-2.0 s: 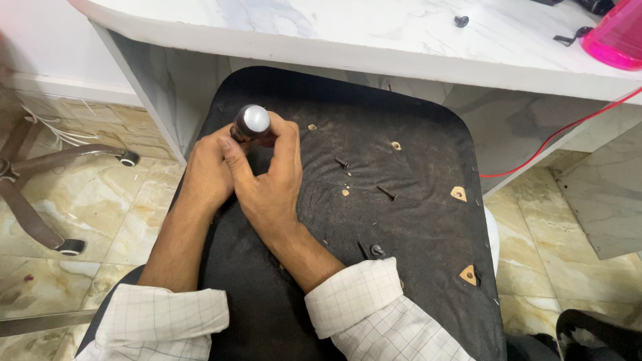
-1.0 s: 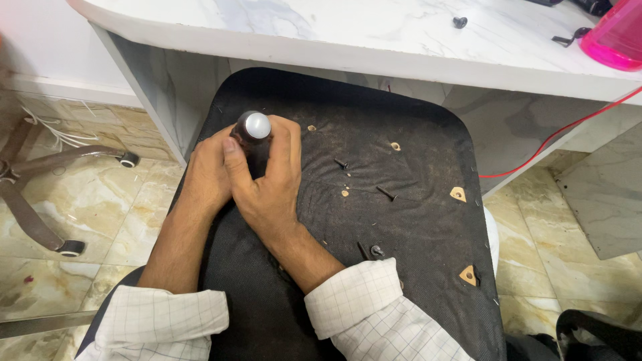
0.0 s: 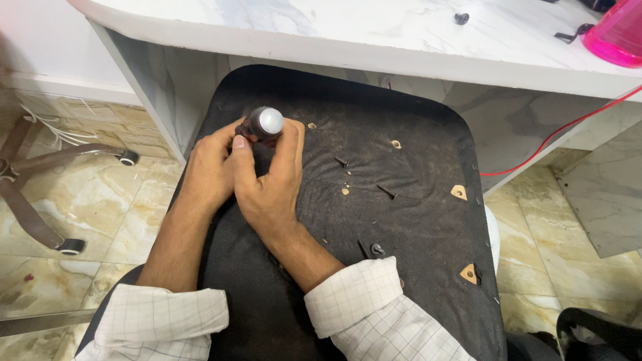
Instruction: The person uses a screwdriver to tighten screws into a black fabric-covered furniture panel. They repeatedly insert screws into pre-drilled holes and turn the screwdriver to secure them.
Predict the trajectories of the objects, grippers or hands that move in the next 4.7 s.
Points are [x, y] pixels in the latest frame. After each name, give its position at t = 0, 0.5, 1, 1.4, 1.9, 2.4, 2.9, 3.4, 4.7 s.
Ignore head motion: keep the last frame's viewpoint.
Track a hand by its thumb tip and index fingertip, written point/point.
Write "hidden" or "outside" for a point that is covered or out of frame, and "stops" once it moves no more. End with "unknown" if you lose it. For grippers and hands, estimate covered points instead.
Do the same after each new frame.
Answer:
right hand: [241, 141]/[258, 121] [251, 139]/[272, 113] [234, 136]/[257, 125] [247, 140]/[268, 109] [240, 133]/[266, 102] [234, 138]/[261, 106] [239, 137]/[271, 98] [244, 138]/[271, 105] [233, 137]/[268, 109]

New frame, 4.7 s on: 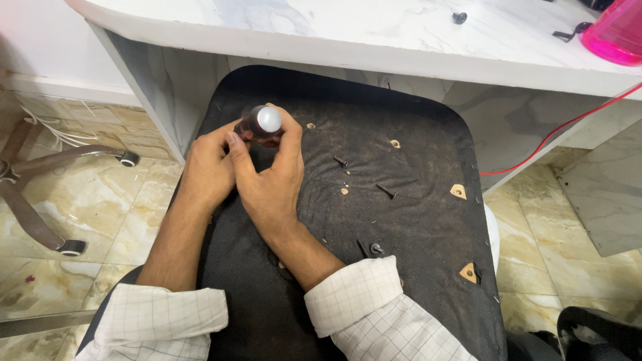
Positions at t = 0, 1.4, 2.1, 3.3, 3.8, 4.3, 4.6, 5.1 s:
red and black screwdriver: [255, 125] [198, 89] [237, 113] [256, 113] [267, 133] [267, 126] [259, 122] [271, 128]
left hand: [245, 138]/[251, 121] [232, 119]/[227, 120] [236, 134]/[236, 128] [240, 138]/[242, 128] [247, 138]/[240, 135] [242, 139]/[246, 130] [240, 135]/[239, 130] [239, 135]/[236, 125]
right hand: [231, 137]/[267, 109] [233, 140]/[233, 124] [227, 138]/[239, 123] [240, 138]/[258, 118] [239, 135]/[261, 113] [241, 131]/[271, 104] [234, 134]/[257, 120] [242, 135]/[263, 117]

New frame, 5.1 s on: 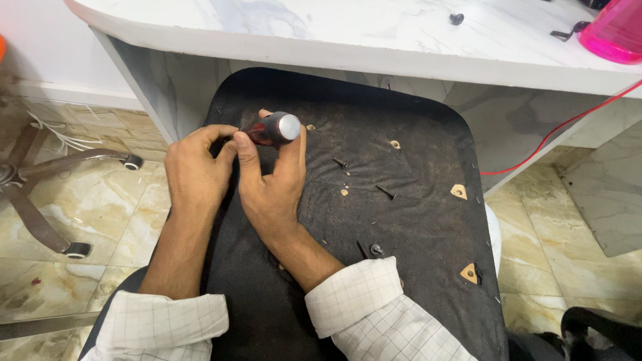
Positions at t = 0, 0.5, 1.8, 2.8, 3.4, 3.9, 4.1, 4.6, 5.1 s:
red and black screwdriver: [269, 130] [267, 129] [268, 128] [274, 134] [279, 131] [269, 133] [270, 132] [261, 134] [257, 135]
left hand: [238, 138]/[235, 128] [236, 148]/[232, 140] [224, 147]/[225, 138] [235, 141]/[223, 144] [235, 140]/[228, 141] [233, 146]/[226, 141] [225, 145]/[225, 138] [229, 146]/[226, 141] [233, 147]/[227, 142]
right hand: [240, 138]/[261, 120] [237, 137]/[257, 126] [240, 135]/[259, 125] [245, 136]/[267, 123] [250, 133]/[270, 121] [239, 137]/[262, 124] [241, 137]/[259, 126] [235, 139]/[253, 133] [232, 139]/[250, 132]

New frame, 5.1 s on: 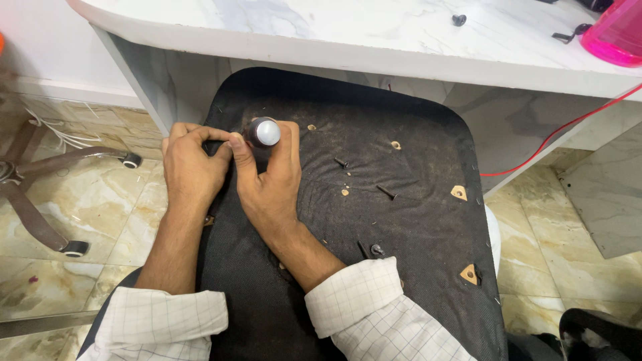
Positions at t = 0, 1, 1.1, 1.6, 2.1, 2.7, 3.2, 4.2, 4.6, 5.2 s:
red and black screwdriver: [259, 133] [256, 135] [257, 138] [249, 121] [237, 113] [219, 113] [229, 111] [227, 107] [238, 102] [256, 115]
left hand: [234, 146]/[228, 141] [239, 139]/[239, 130] [240, 141]/[240, 136] [241, 138]/[238, 133] [237, 140]/[234, 138] [231, 137]/[227, 132] [234, 136]/[232, 137] [227, 134]/[227, 130] [235, 136]/[230, 134] [241, 135]/[234, 138]
right hand: [234, 138]/[252, 130] [226, 141]/[251, 122] [226, 140]/[250, 117] [234, 138]/[267, 97] [225, 130]/[241, 101] [208, 135]/[223, 103] [218, 134]/[234, 94] [228, 138]/[241, 96] [231, 141]/[242, 113] [233, 134]/[257, 118]

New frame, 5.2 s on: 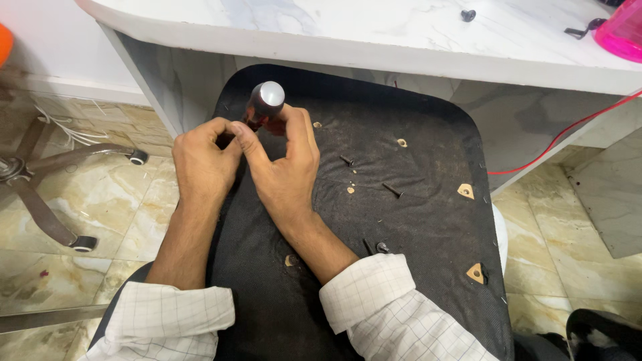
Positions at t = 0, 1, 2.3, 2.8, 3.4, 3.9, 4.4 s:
red and black screwdriver: [260, 110] [256, 101] [241, 99] [239, 94] [247, 100] [263, 107] [292, 123]
left hand: [245, 131]/[238, 134] [244, 128]/[244, 125] [241, 129]/[241, 129] [238, 125]/[244, 126] [241, 139]/[230, 123] [239, 140]/[229, 139] [246, 135]/[227, 131]
right hand: [236, 129]/[260, 113] [243, 124]/[271, 75] [226, 120]/[249, 82] [228, 119]/[252, 77] [228, 121]/[240, 109] [239, 118]/[254, 90] [279, 131]/[297, 111]

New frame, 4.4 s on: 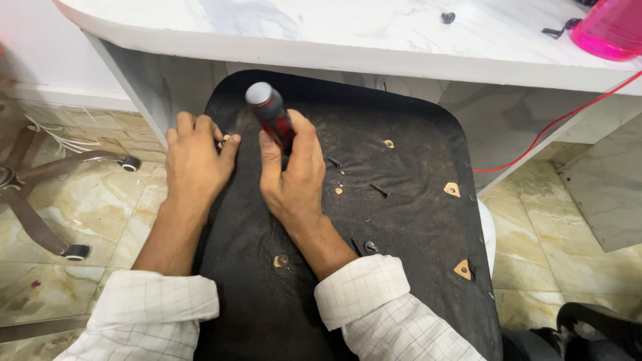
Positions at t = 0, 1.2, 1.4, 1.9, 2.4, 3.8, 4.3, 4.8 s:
red and black screwdriver: [277, 125] [290, 171] [290, 171] [295, 158] [295, 163] [300, 160] [281, 111] [254, 116]
left hand: [235, 139]/[215, 135] [230, 143]/[218, 135] [228, 143]/[224, 137] [228, 145]/[222, 137] [235, 142]/[220, 137] [230, 150]/[222, 134] [231, 145]/[220, 142] [224, 152]/[219, 141]
right hand: [264, 134]/[282, 114] [276, 180]/[283, 163] [276, 178]/[282, 162] [281, 160]/[291, 151] [280, 165]/[291, 151] [286, 160]/[299, 146] [266, 122]/[286, 109] [227, 117]/[247, 103]

